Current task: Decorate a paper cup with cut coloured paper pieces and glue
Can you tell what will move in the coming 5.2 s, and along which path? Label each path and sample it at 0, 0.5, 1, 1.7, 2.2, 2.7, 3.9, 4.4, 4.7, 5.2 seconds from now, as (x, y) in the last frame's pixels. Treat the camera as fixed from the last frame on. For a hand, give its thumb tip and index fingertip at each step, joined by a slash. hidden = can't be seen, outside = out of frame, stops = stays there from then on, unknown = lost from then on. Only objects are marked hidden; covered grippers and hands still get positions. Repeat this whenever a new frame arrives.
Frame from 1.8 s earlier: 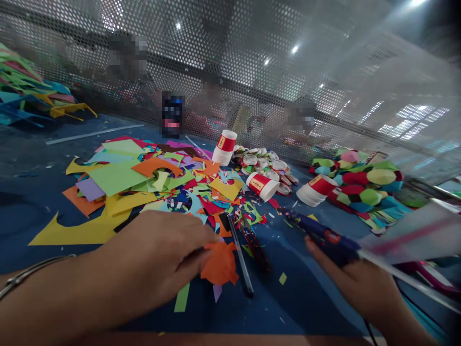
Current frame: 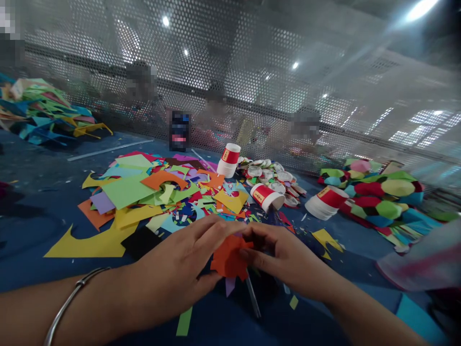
paper cup base with orange cutout: (231, 258) (232, 263) (232, 268) (237, 274) (238, 276) (237, 276) (236, 255) (236, 238) (238, 252) (238, 246)
left hand: (217, 268)/(248, 227) (227, 251)/(220, 252) (223, 249)/(217, 253) (221, 256)/(216, 261) (233, 267)/(227, 252) (230, 268)/(227, 255) (230, 256)/(227, 230) (215, 234)/(226, 235) (214, 242)/(231, 253) (214, 247)/(223, 212)
right hand: (238, 255)/(238, 252) (236, 265)/(237, 257) (237, 269)/(240, 262) (236, 269)/(239, 263) (236, 272)/(238, 266) (237, 272)/(239, 265) (252, 234)/(248, 243) (253, 224)/(251, 246) (252, 231)/(250, 252) (251, 231)/(255, 246)

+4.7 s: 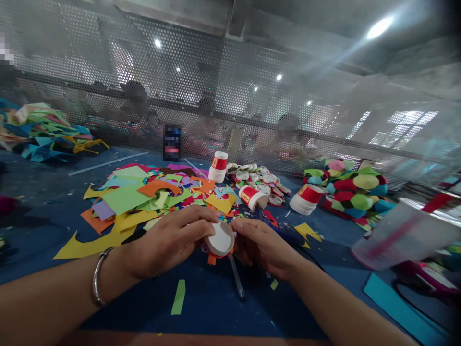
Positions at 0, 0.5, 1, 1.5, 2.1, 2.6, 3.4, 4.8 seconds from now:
paper cup base with orange cutout: (220, 238) (221, 235) (216, 231) (217, 236) (220, 241) (218, 243) (201, 261) (203, 256)
clear pen with black ends: (236, 273) (236, 273) (236, 273) (236, 273) (236, 273) (236, 273) (236, 273) (257, 220)
left hand: (201, 232)/(214, 238) (202, 238)/(210, 210) (215, 241)/(212, 214) (214, 249)/(212, 225) (218, 251)/(219, 232) (219, 240)/(220, 239) (195, 258)/(207, 233) (200, 267)/(205, 241)
right hand: (231, 221)/(231, 240) (231, 222)/(237, 235) (232, 220)/(237, 233) (233, 221)/(236, 234) (229, 226)/(231, 239) (227, 227)/(230, 241) (237, 249)/(223, 249) (243, 228)/(240, 226)

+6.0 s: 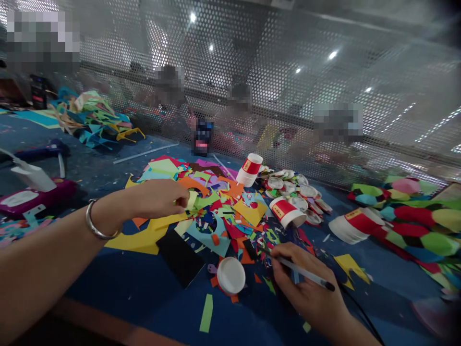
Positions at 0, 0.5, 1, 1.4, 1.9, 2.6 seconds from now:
clear pen with black ends: (301, 271) (294, 267) (294, 270) (290, 267) (287, 267) (297, 268)
light blue paper sheet with cutout: (208, 235) (208, 235) (215, 236) (199, 196) (155, 182) (155, 182)
left hand: (186, 209)/(184, 212) (188, 223)/(191, 215) (201, 236)/(197, 230) (189, 182)/(189, 179) (199, 205)/(200, 199) (206, 207)/(206, 204)

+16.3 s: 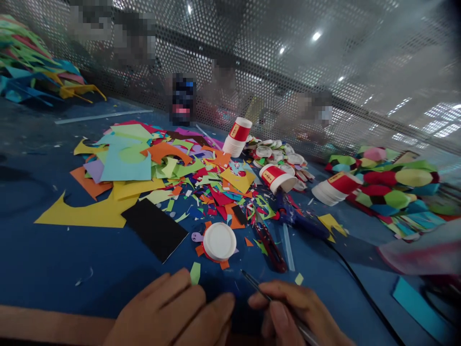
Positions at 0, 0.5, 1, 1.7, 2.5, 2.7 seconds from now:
clear pen with black ends: hidden hidden outside (369, 249) (266, 254) (261, 257)
small dark blue paper piece: hidden (235, 289) (254, 303) (280, 199) (238, 188) (236, 189)

